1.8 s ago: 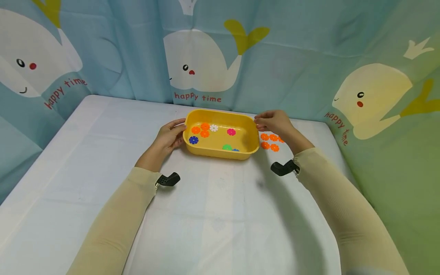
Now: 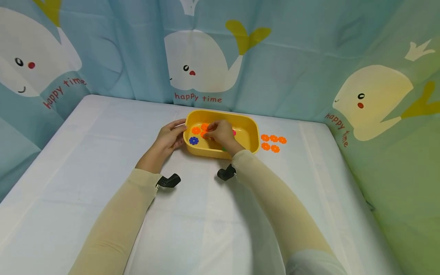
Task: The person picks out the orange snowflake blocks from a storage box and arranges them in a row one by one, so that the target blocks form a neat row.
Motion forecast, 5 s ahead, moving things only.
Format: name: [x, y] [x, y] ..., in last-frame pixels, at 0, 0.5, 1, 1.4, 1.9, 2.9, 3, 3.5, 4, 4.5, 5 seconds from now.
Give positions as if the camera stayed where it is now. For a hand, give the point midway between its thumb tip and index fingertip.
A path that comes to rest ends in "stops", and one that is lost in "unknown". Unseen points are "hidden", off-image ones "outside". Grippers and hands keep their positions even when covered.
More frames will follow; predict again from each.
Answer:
orange snowflake block: [204, 134] [205, 134] [204, 133] [204, 133] [204, 134] [208, 136] [210, 136] [216, 137] [226, 137] [235, 138] [244, 139]
right hand: [214, 133] [214, 133] [213, 134] [213, 134] [213, 134] [217, 134] [218, 134] [224, 135] [234, 136] [245, 136] [253, 137]

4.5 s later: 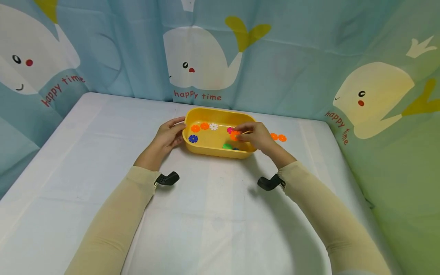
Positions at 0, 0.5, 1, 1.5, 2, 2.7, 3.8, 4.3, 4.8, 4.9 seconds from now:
orange snowflake block: [235, 136] [244, 137] [252, 136] [259, 137] [266, 137] [280, 141] [284, 147] stops
right hand: [244, 134] [253, 135] [262, 134] [269, 134] [278, 134] [291, 137] [295, 144] [295, 145] [288, 127] [282, 122]

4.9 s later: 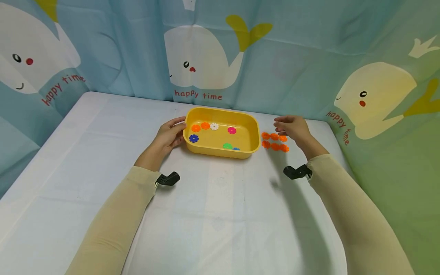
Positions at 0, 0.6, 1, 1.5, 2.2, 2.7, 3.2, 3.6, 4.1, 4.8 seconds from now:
right hand: [283, 122] [232, 114] [216, 120] [213, 122] [212, 125] [212, 126] [211, 126] [214, 125] [216, 127] [217, 131]

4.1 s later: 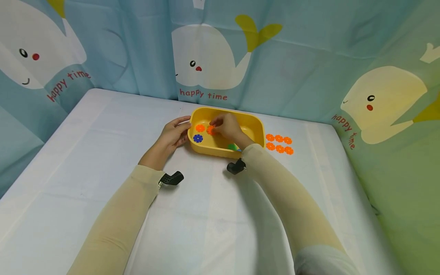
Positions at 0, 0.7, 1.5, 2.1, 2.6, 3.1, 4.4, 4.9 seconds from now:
orange snowflake block: [211, 130] [212, 133] [219, 136] [226, 138] [233, 140] [245, 139] [276, 136] [286, 138]
right hand: [220, 128] [221, 132] [228, 134] [235, 136] [242, 137] [254, 137] [286, 134] [297, 136]

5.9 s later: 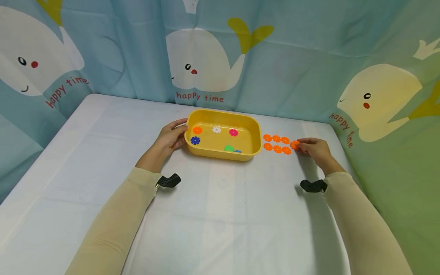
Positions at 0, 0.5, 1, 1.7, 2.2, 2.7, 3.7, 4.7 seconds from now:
right hand: [306, 143] [305, 141] [306, 142] [293, 119] [252, 109] [216, 120] [207, 128] [207, 128]

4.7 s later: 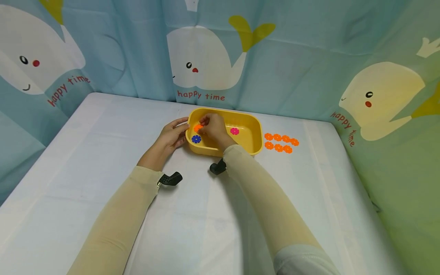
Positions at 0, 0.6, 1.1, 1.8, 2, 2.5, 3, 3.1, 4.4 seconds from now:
orange snowflake block: [197, 128] [197, 127] [196, 128] [195, 129] [195, 128] [197, 128] [200, 130] [203, 132] [230, 137]
right hand: [208, 127] [207, 126] [207, 126] [206, 127] [205, 127] [207, 125] [210, 129] [211, 129] [240, 135]

